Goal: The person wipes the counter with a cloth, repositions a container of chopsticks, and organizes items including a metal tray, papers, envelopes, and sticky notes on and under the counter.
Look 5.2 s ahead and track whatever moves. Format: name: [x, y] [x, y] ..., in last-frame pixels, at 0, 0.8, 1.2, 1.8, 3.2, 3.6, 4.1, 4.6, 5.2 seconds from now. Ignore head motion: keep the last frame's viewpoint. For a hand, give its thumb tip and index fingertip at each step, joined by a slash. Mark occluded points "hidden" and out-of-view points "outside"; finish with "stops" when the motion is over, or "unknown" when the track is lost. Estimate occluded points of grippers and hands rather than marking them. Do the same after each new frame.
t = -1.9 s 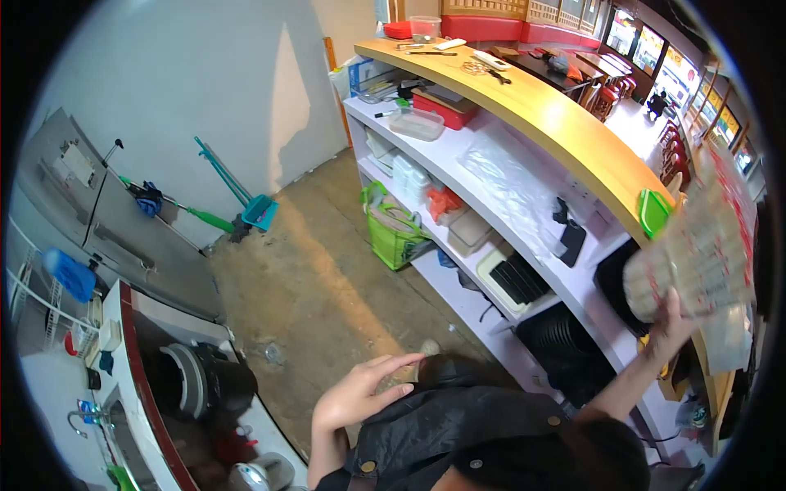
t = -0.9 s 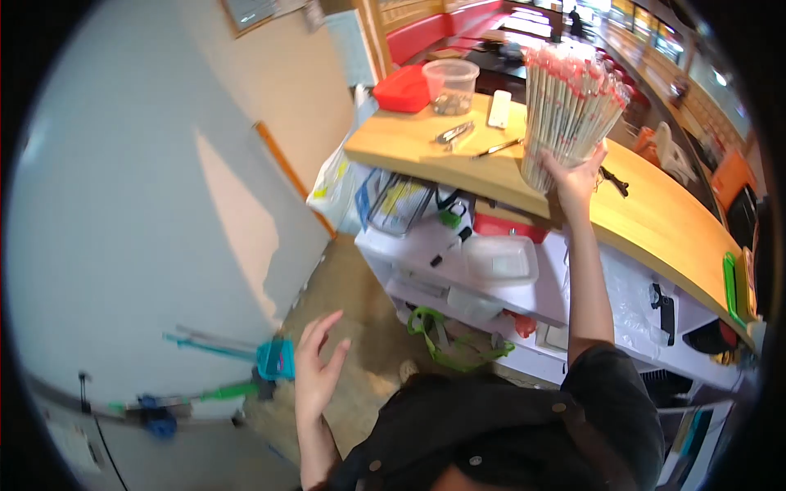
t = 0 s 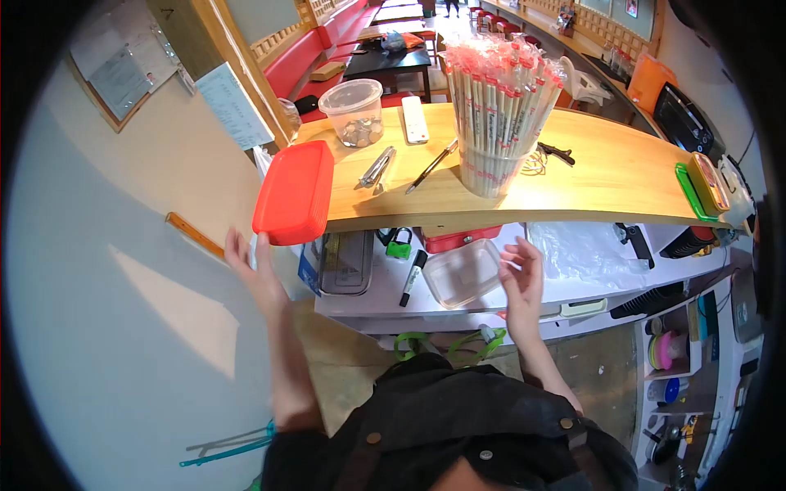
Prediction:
red plastic lidded box: [295, 191] [405, 316] [543, 323] [604, 249] stops
left hand: [262, 235]/[231, 227] [381, 366]/[364, 332] [518, 359]/[501, 308] [529, 200]/[482, 148] [252, 243]/[250, 225] [213, 288]/[213, 278] [277, 192]/[281, 180] [255, 196]/[279, 184] [251, 256]/[250, 238]
right hand: [502, 268]/[516, 238] [488, 314]/[469, 277] [576, 325]/[566, 311] [606, 262]/[612, 280] [295, 233]/[300, 167] [282, 165]/[301, 129] [275, 191]/[289, 163] [287, 159]/[296, 138] [270, 291]/[268, 287]

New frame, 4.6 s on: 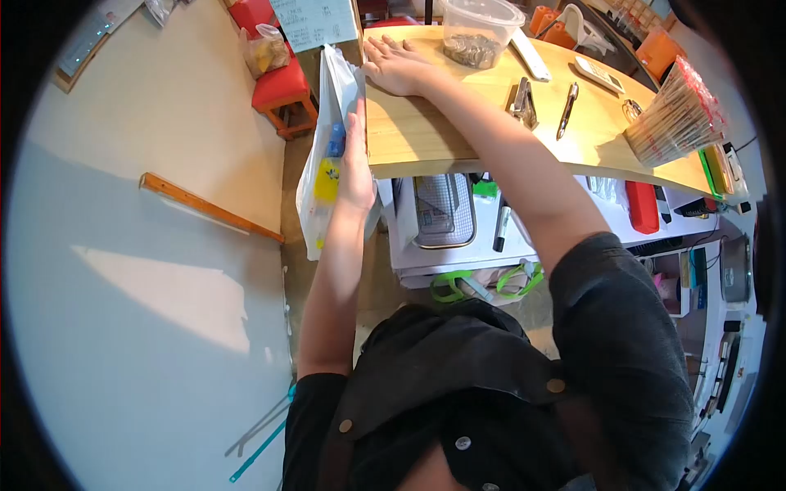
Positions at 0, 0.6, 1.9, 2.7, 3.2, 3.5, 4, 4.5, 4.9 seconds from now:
teal cloth: hidden hidden outside outside [623, 473] [624, 489] outside outside outside
left hand: [347, 115]/[370, 100] [359, 213]/[346, 182] outside outside [619, 481]/[631, 475] outside/[633, 488] outside outside outside
right hand: [363, 68]/[367, 44] [394, 263]/[388, 257] outside outside [628, 477]/[628, 475] [627, 488]/[629, 484] outside outside outside

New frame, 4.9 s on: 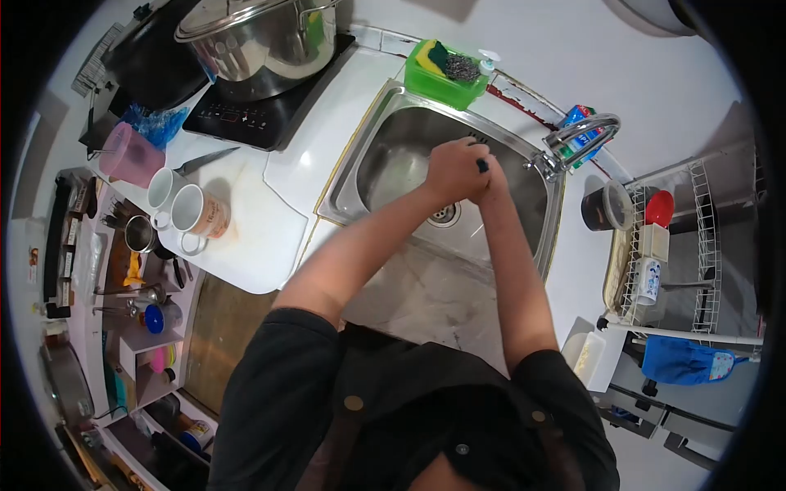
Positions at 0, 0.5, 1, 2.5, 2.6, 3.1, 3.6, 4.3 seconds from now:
teal cloth: [481, 164] [474, 181] [350, 396] outside outside outside outside outside
left hand: [488, 167]/[479, 160] [485, 185]/[481, 173] [221, 342]/[276, 336] outside outside outside outside outside
right hand: [464, 153]/[458, 156] [454, 149]/[449, 157] [468, 312]/[465, 291] outside outside outside outside outside

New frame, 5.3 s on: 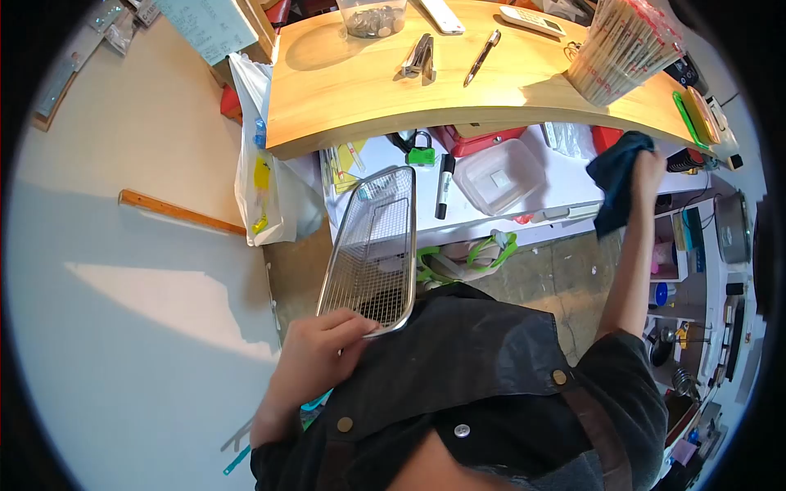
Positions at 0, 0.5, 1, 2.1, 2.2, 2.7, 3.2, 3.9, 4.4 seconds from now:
clear container of wrapped chopsticks: [620, 49] [620, 49] [620, 49] [608, 2] outside outside outside outside outside
teal cloth: [617, 178] [578, 166] stops
metal wire mesh tray: [371, 249] [267, 249] [314, 58] [263, 67] [263, 67] [281, 68] stops
left hand: [363, 340]/[374, 328] [256, 466]/[253, 457] [320, 140]/[328, 129] [239, 229]/[227, 200] [254, 211]/[237, 177] [300, 145]/[294, 117] [294, 134]/[296, 113] [295, 130]/[295, 119] [294, 127]/[288, 112]
right hand: [644, 151]/[635, 139] [566, 172]/[575, 161] [585, 212]/[591, 204] [593, 22]/[653, 24] outside outside outside [270, 0]/outside outside

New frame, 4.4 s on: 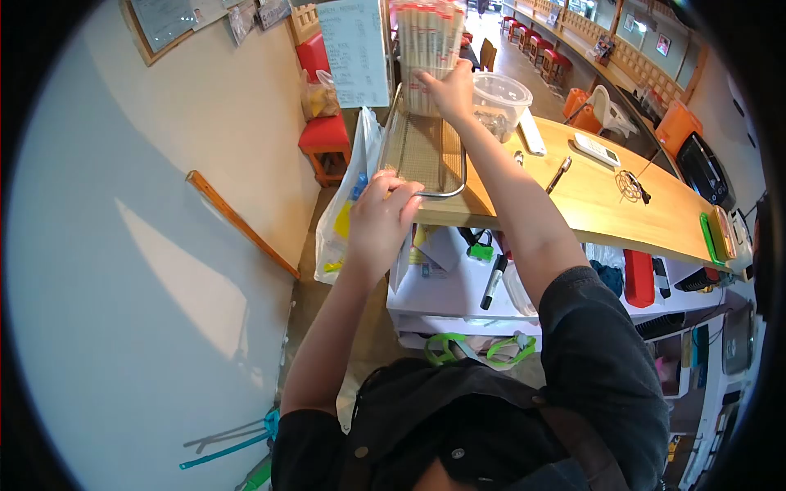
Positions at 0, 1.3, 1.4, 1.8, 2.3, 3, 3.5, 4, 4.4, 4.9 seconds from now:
clear container of wrapped chopsticks: [427, 52] [434, 58] [431, 56] [424, 61] [422, 58] [447, 53] [517, 79] [655, 162] [655, 173] [653, 170]
left hand: [416, 200]/[418, 186] [419, 204]/[422, 193] [414, 204]/[417, 192] [415, 205]/[418, 195] [417, 198]/[420, 187] [420, 199]/[426, 186] [418, 205]/[419, 193] [431, 211]/[431, 177] [425, 211]/[418, 186] [435, 208]/[428, 178]
right hand: [415, 70]/[447, 64] [418, 79]/[457, 62] [418, 78]/[457, 60] [411, 83]/[452, 64] [406, 84]/[452, 62] [442, 82]/[490, 57] [503, 86]/[562, 77] [638, 185]/[669, 194] [634, 194]/[666, 203] [618, 201]/[663, 199]

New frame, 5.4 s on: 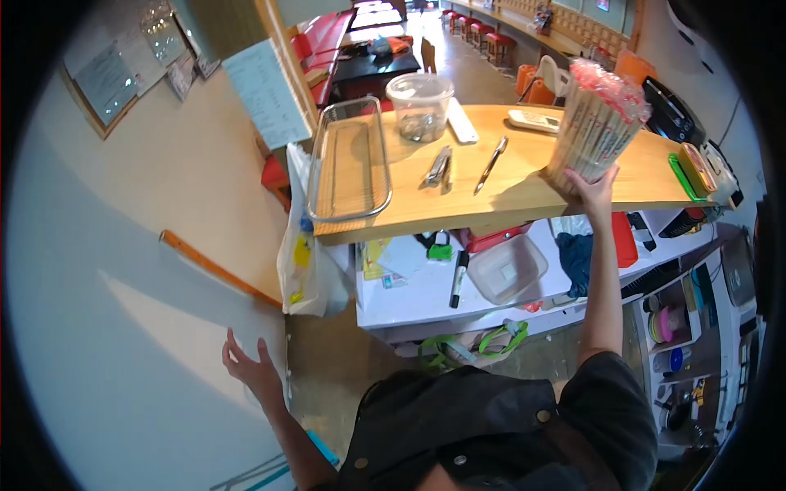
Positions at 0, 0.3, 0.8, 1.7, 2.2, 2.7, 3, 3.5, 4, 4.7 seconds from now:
blue QR code payment sign: [355, 273] [355, 273] [354, 279] [440, 337] [471, 305] [499, 307] [478, 300] [521, 351] [659, 263] [628, 179]
left hand: [261, 342]/[230, 331] [276, 377]/[259, 366] [350, 341]/[347, 320] [401, 399]/[419, 352] [443, 365]/[420, 324] [470, 364]/[452, 326] [452, 350]/[428, 322] [484, 378]/[486, 357] [444, 354]/[430, 328] [380, 258]/[368, 235]
right hand: [567, 169]/[601, 151] [537, 232]/[560, 228] [358, 294]/[364, 285] [489, 389]/[491, 367] [499, 359]/[496, 346] [521, 351]/[521, 349] [525, 352]/[514, 336] [534, 349]/[533, 329] [662, 294]/[665, 288] [634, 227]/[636, 228]

